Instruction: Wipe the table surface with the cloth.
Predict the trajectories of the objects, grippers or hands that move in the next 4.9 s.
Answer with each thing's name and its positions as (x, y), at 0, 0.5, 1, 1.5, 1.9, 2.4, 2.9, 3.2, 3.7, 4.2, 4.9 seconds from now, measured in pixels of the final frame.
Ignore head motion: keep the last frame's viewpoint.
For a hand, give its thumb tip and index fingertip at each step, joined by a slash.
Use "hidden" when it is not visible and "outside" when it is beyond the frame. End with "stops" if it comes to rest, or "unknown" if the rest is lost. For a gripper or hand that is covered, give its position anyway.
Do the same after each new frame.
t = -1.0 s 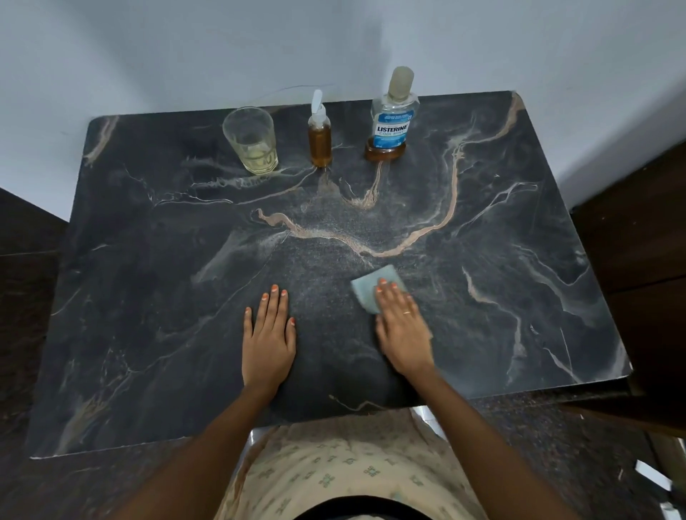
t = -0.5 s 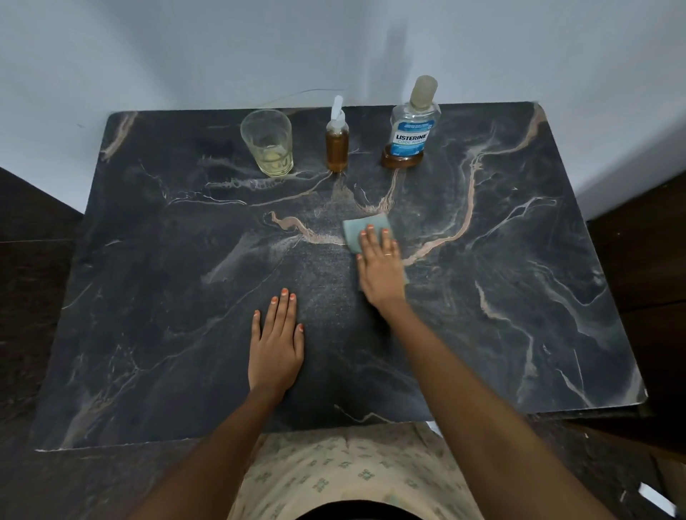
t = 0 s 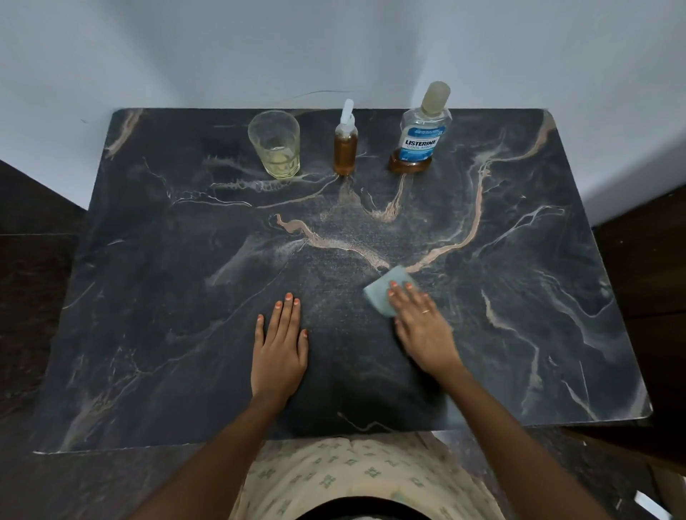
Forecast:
folded pale blue-green cloth: (406, 305) (336, 239) (416, 251) (406, 289) (470, 303) (433, 356) (434, 379) (359, 367) (330, 268) (410, 267) (327, 289)
left hand: (301, 331)/(293, 300) (301, 331)/(293, 303) (303, 331)/(293, 300) (303, 331)/(293, 301) (303, 332)/(294, 300) (303, 332)/(294, 301) (302, 331)/(293, 301) (301, 332)/(293, 301) (301, 330)/(293, 301) (301, 331)/(294, 303) (300, 304)/(296, 288)
right hand: (398, 322)/(390, 295) (326, 246)/(328, 219) (407, 259)/(408, 234) (392, 295)/(396, 267) (459, 314)/(458, 287) (418, 370)/(419, 340) (418, 390)/(415, 365) (347, 374)/(343, 350) (314, 271)/(314, 247) (397, 273)/(396, 249) (312, 289)/(313, 266)

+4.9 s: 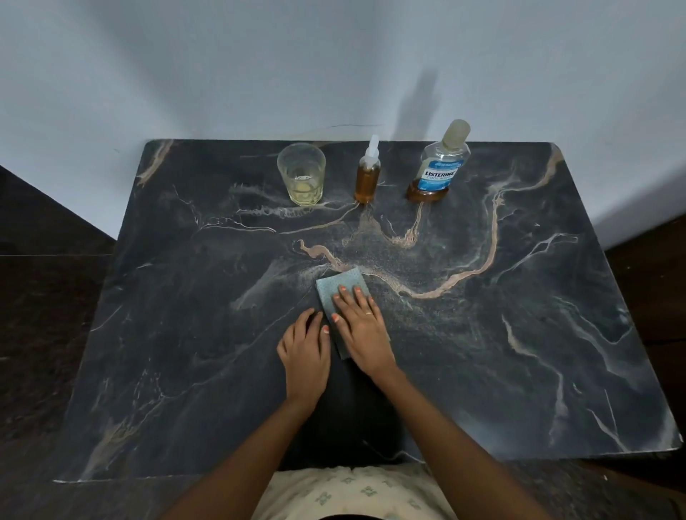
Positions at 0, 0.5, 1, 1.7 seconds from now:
folded pale blue-green cloth: (349, 312) (340, 306) (253, 217) (249, 193)
left hand: (323, 327)/(319, 311) (325, 310)/(319, 301) (237, 221)/(237, 216) (235, 207)/(226, 192)
right hand: (336, 313)/(336, 289) (354, 304)/(346, 288) (270, 225)/(266, 214) (262, 215)/(262, 195)

